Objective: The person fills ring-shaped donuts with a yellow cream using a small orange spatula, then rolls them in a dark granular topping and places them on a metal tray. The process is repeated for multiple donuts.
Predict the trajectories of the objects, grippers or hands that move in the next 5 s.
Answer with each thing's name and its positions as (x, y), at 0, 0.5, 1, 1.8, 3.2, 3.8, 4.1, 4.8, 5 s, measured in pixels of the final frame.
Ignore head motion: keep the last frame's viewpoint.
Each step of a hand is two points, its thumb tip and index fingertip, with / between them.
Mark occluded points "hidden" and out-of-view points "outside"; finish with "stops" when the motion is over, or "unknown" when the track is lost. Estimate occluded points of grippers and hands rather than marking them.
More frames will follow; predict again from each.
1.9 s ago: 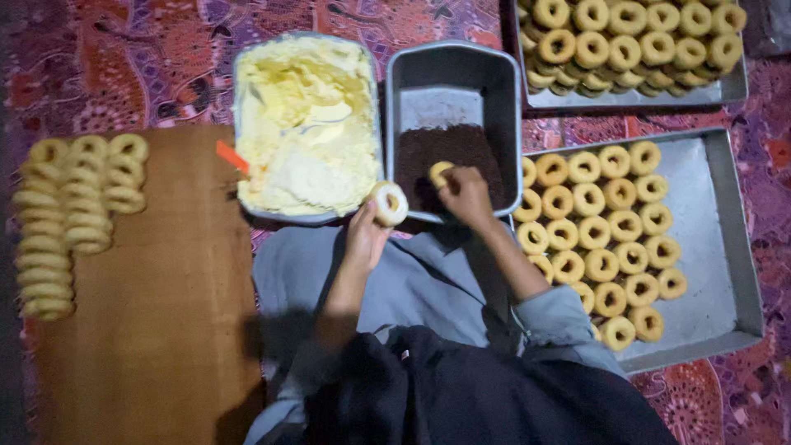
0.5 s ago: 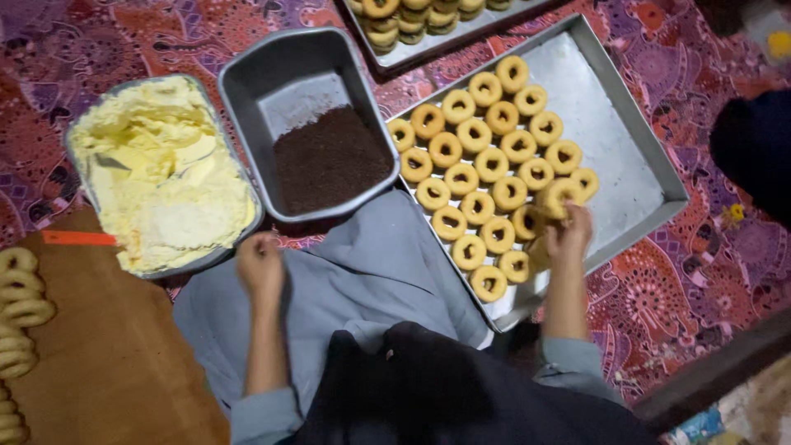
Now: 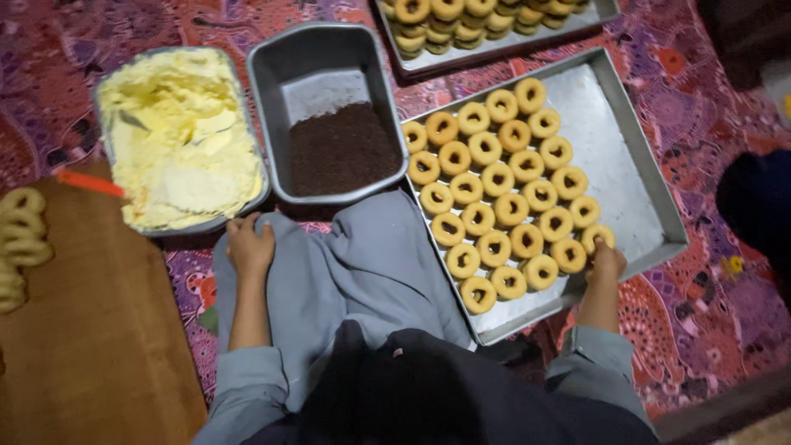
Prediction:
golden ring donut: (598, 240) (598, 247) (577, 245) stops
golden ring donut: hidden hidden hidden hidden (208, 264) (211, 243) (207, 253) (217, 241) (243, 215)
golden ring donut: hidden hidden hidden hidden (195, 252) (163, 197) (162, 242) (177, 222) (254, 195)
left hand: (266, 225)/(254, 217) (202, 341)/(204, 342) (191, 408)/(193, 410) (164, 432)/(161, 442) (179, 260)/(183, 258) (177, 251)/(198, 231) (181, 255)/(196, 235) (193, 245)/(205, 227) (219, 222)/(232, 206)
right hand: (598, 226)/(599, 231) (598, 240)/(616, 246) (466, 175)/(474, 165) (410, 179)/(412, 173) (195, 260)/(195, 243) (180, 217)/(164, 205) (183, 236)/(169, 225) (201, 240)/(177, 230) (271, 205)/(262, 191)

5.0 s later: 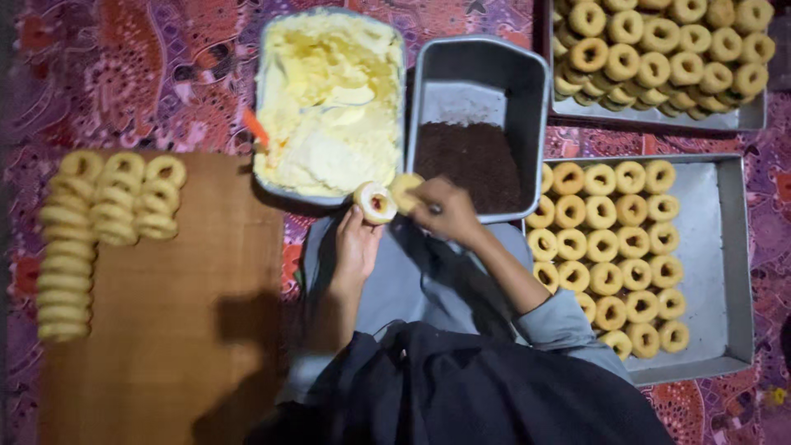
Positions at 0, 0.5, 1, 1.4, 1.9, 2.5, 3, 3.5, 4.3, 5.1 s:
golden ring donut: (376, 203) (454, 162) (489, 161) (697, 176) (690, 175) (679, 164) stops
golden ring donut: (407, 192) (501, 180) (493, 177) (688, 184) hidden hidden hidden hidden hidden hidden
golden ring donut: (156, 226) (156, 226) (156, 226) (156, 226) (156, 226) (157, 221) (159, 217) (217, 238) (325, 278) (288, 215)
golden ring donut: (157, 205) (157, 205) (157, 205) (157, 205) (157, 205) (157, 205) (157, 205) (124, 225) (348, 270) (284, 169)
left hand: (358, 205)/(371, 191) (459, 165)/(455, 164) (471, 166)/(482, 160) (437, 185)/(434, 171) (221, 311)/(223, 309) (162, 198)/(128, 206) (175, 210)/(156, 215) (156, 208)/(126, 215) (331, 240)/(338, 229) (281, 214)/(301, 197)
right hand: (420, 207)/(417, 190) (518, 182)/(513, 172) (520, 163)/(530, 146) (711, 183)/(704, 185) (695, 170)/(714, 169) (600, 143)/(629, 129) (384, 198)/(385, 180) (434, 236)/(436, 223) (379, 248)/(375, 229) (321, 184)/(314, 171)

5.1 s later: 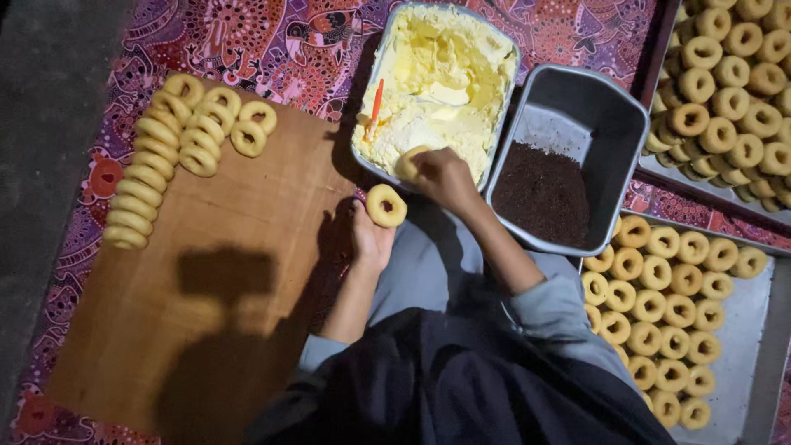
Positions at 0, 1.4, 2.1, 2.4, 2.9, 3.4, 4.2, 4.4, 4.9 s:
golden ring donut: (386, 205) (485, 229) (558, 195) (584, 213) (741, 315) hidden hidden hidden hidden
golden ring donut: (415, 163) (524, 193) (575, 202) (559, 192) (749, 311) (739, 298) (728, 285) stops
golden ring donut: (248, 138) (248, 138) (248, 138) (248, 138) (248, 138) (248, 138) (245, 123) (245, 119) (389, 267)
golden ring donut: (257, 117) (257, 117) (257, 117) (257, 117) (257, 117) (257, 117) (257, 117) (258, 111) (414, 273)
left hand: (357, 200)/(379, 189) (452, 214)/(466, 208) (521, 185)/(530, 186) (533, 189)/(549, 188) (487, 229)/(489, 219) (448, 254)/(432, 222) (273, 123)/(241, 100) (284, 133)/(256, 115) (368, 260)/(382, 247)
right hand: (415, 183)/(413, 169) (524, 205)/(530, 197) (588, 212)/(590, 203) (597, 206)/(611, 195) (760, 321)/(754, 314) (747, 293)/(754, 301) (558, 270)/(579, 260) (535, 253)/(551, 240) (427, 268)/(428, 250)

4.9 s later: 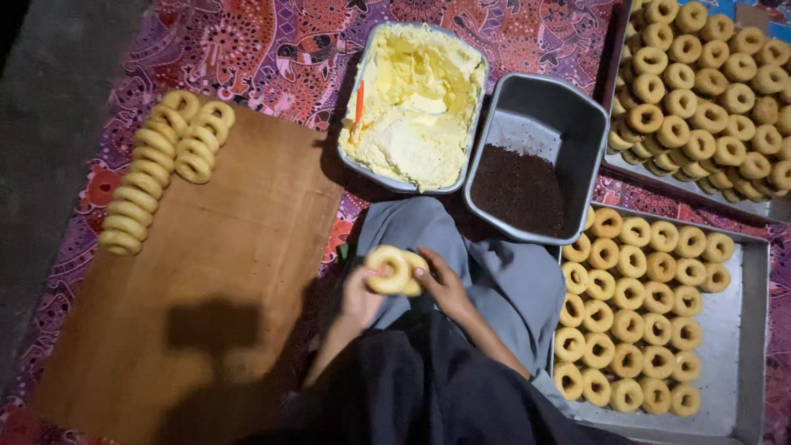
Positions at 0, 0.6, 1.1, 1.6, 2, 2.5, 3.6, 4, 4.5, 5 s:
golden ring donut: (387, 269) (384, 239) (371, 216) (379, 216) (372, 219) (386, 222) (517, 193) (566, 215) (743, 331) hidden
golden ring donut: (412, 273) (403, 215) (379, 193) (408, 160) (392, 202) (418, 175) (573, 180) (595, 211) (765, 325) (740, 311)
left hand: (366, 265)/(379, 254) (366, 236)/(387, 226) (354, 214)/(374, 202) (358, 219)/(376, 208) (353, 221)/(371, 208) (366, 224)/(382, 211) (492, 191)/(506, 190) (529, 206)/(538, 207) (438, 255)/(428, 229) (455, 254)/(444, 229)
right hand: (424, 269)/(423, 253) (409, 231)/(411, 211) (396, 208)/(391, 196) (407, 189)/(402, 176) (403, 233)/(393, 217) (417, 198)/(412, 185) (548, 206)/(553, 194) (584, 217)/(577, 212) (747, 328)/(751, 327) (715, 302)/(753, 315)

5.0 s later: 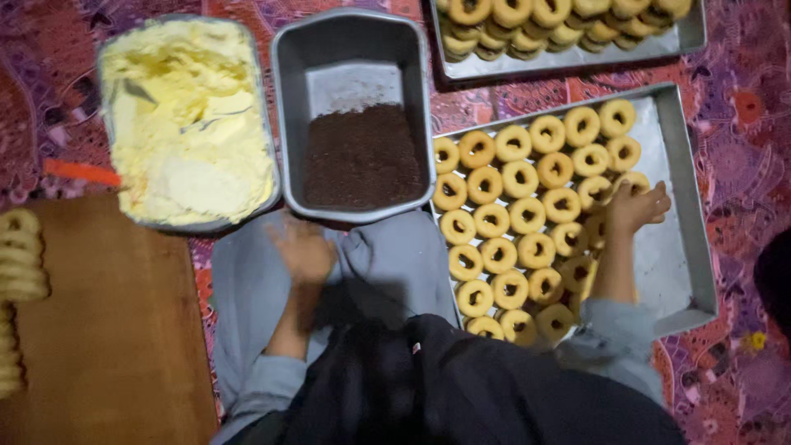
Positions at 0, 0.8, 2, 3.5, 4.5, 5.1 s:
golden ring donut: (630, 188) (612, 186) stops
golden ring donut: hidden (12, 245) (197, 240) (193, 236) (337, 161) (535, 189)
golden ring donut: hidden hidden (203, 171) (221, 171) (351, 150) (546, 178)
left hand: (328, 242)/(307, 220) (49, 241)/outside (174, 243)/(197, 223) (173, 244)/(198, 221) (323, 159)/(337, 152) (333, 171)/(326, 153)
right hand: (621, 176)/(661, 176) (361, 235)/(365, 230) (186, 203)/(173, 188) (201, 204)/(188, 195) (363, 170)/(361, 151) (550, 194)/(547, 193)

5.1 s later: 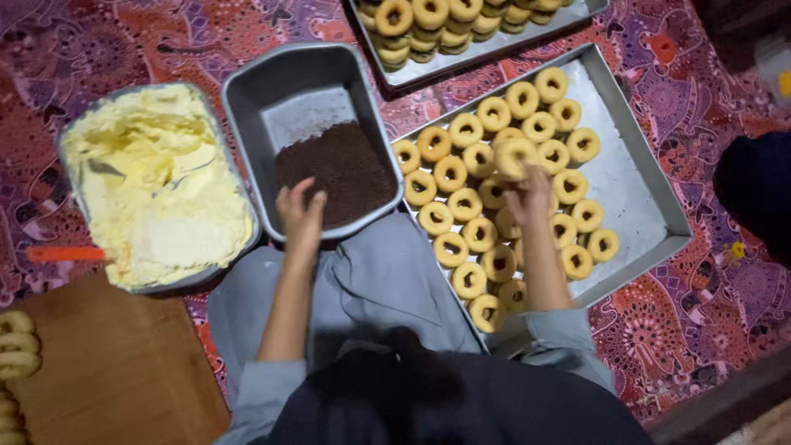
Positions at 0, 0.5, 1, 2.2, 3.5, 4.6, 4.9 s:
golden ring donut: (518, 156) (597, 183) (567, 187) stops
golden ring donut: (15, 363) (15, 363) (15, 363) (274, 300) (194, 201) (201, 206) (212, 247)
golden ring donut: (16, 344) (16, 344) (16, 344) (16, 344) (164, 308) (163, 294) (152, 293)
left hand: (323, 197)/(312, 182) (220, 304)/(219, 296) (97, 342)/(68, 359) (193, 330)/(187, 317) (190, 294)/(176, 292) (152, 303)/(167, 278) (148, 299)/(161, 273)
right hand: (526, 168)/(523, 169) (599, 175)/(605, 175) (483, 210)/(500, 195) (250, 321)/(246, 308) (160, 243)/(149, 228) (159, 264)/(149, 250) (180, 294)/(161, 283)

